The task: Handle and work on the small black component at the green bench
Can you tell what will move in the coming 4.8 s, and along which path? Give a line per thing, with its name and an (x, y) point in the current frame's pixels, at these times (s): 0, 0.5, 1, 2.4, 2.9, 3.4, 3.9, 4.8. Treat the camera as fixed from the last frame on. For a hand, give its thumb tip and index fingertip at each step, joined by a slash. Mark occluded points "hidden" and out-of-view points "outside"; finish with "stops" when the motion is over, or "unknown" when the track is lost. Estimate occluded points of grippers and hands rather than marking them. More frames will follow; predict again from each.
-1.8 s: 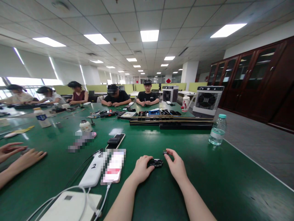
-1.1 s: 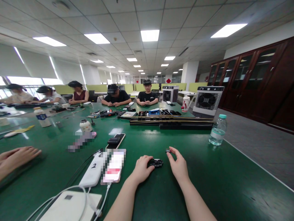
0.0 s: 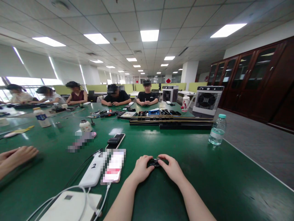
right hand: (159, 160)/(158, 157) (158, 166)/(156, 163) (160, 167)/(157, 160) (161, 165)/(158, 160) (160, 165)/(158, 160) (160, 166)/(157, 161) (158, 166)/(156, 162) (162, 158)/(160, 154)

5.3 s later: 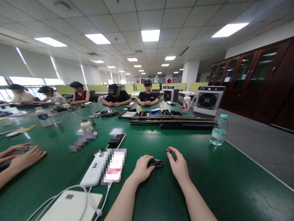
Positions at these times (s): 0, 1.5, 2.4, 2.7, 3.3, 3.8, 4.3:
small metal part: (168, 150) (157, 161) stops
right hand: (169, 153)/(168, 149) (159, 166)/(156, 164) (161, 167)/(158, 160) stops

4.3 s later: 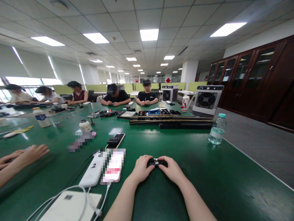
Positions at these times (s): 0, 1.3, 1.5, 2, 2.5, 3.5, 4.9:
small metal part: (156, 161) (158, 158) (162, 154) (168, 149) (172, 148) (157, 161) (157, 162)
right hand: (160, 165)/(157, 160) (160, 160)/(158, 157) (163, 156)/(161, 153) (169, 152)/(168, 148) (173, 149)/(173, 145) (158, 167)/(156, 163) (160, 167)/(157, 160)

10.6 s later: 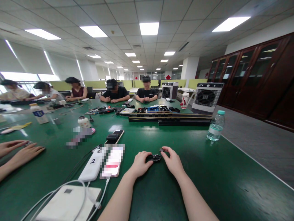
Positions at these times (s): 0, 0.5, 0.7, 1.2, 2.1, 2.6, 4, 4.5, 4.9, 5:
small metal part: (162, 150) (166, 146) (167, 146) (168, 146) (155, 157) stops
right hand: (162, 152)/(161, 148) (166, 149)/(166, 145) (168, 148)/(168, 144) (169, 147)/(169, 143) (157, 161)/(154, 158) (158, 162)/(155, 155) stops

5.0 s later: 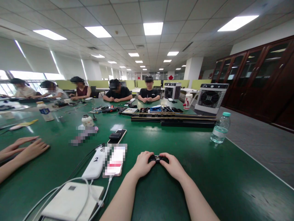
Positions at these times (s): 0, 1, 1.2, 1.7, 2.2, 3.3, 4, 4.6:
small metal part: (158, 158) (158, 158) (158, 158) (157, 157) (157, 157) (157, 156) (162, 153) (171, 148)
right hand: (161, 161)/(158, 156) (161, 160)/(158, 156) (161, 159)/(158, 156) (161, 159)/(158, 156) (161, 159)/(158, 156) (159, 161)/(157, 157) (163, 155)/(161, 151) (171, 149)/(170, 146)

